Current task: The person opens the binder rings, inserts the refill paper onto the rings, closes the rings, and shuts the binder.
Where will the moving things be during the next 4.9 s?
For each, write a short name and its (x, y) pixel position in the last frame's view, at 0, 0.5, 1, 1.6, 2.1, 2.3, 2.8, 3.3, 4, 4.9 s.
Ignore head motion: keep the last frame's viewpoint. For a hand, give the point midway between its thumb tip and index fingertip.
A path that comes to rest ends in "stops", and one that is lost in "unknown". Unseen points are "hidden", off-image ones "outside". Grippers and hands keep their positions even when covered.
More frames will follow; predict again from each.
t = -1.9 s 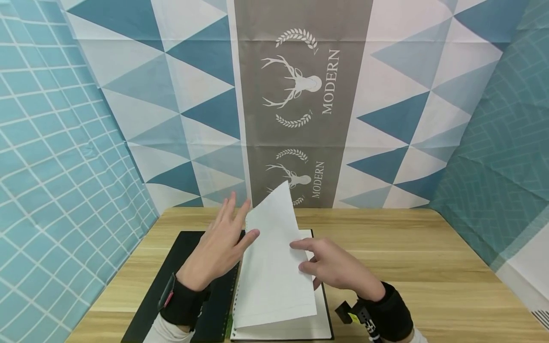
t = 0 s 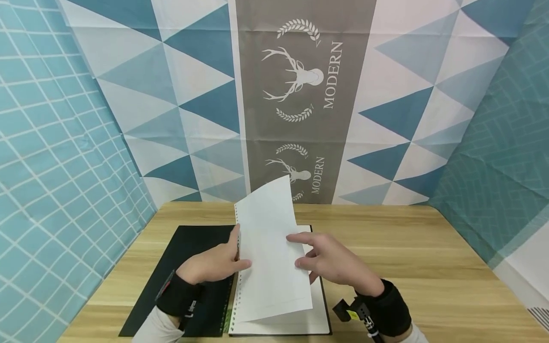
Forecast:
white punched refill paper sheet: (272, 253) (271, 265) (273, 269) (274, 268) (274, 266) (275, 267) (274, 264) (275, 265) (276, 265) (278, 270)
left hand: (240, 245) (237, 258) (241, 265) (240, 267) (244, 259) (247, 255) (246, 247) (247, 249) (244, 251) (243, 252)
right hand: (286, 255) (288, 262) (289, 266) (290, 265) (289, 264) (291, 265) (289, 264) (292, 261) (293, 260) (292, 252)

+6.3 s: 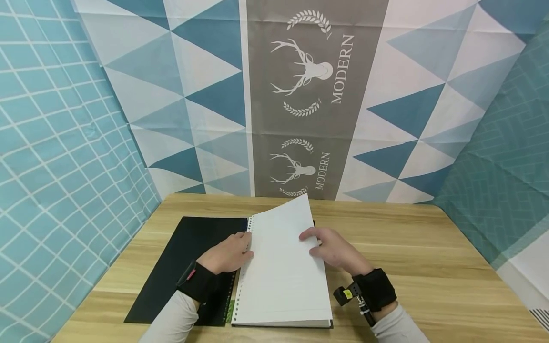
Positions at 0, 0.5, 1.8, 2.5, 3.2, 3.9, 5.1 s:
left hand: (247, 245) (247, 243) (250, 238) (251, 234) (247, 228) stops
right hand: (302, 248) (301, 247) (299, 247) (299, 244) (299, 242) (299, 239) (297, 238)

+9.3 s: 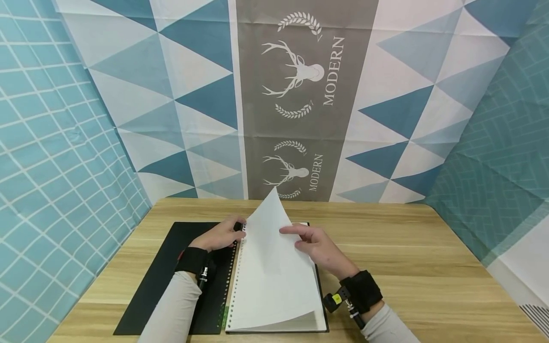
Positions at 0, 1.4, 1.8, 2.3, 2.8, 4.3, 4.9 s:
left hand: (239, 228) (239, 229) (240, 229) (238, 241) (236, 251) stops
right hand: (283, 240) (290, 238) (299, 245) (304, 256) (305, 257) (255, 314) (255, 320)

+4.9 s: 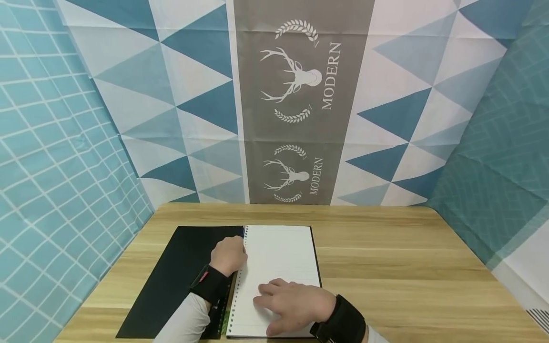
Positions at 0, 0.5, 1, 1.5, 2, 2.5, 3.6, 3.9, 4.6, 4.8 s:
white punched refill paper sheet: (278, 278) (278, 278) (278, 278) (278, 278) (277, 277) (274, 274) (277, 279) (277, 276) (270, 266) (271, 267)
left hand: (237, 258) (235, 257) (237, 246) (240, 248) (237, 254) (236, 257) (237, 259) (235, 255) stops
right hand: (255, 324) (254, 322) (296, 242) (306, 232) (305, 229) (291, 234) (296, 236) (292, 240) (278, 246) (282, 243)

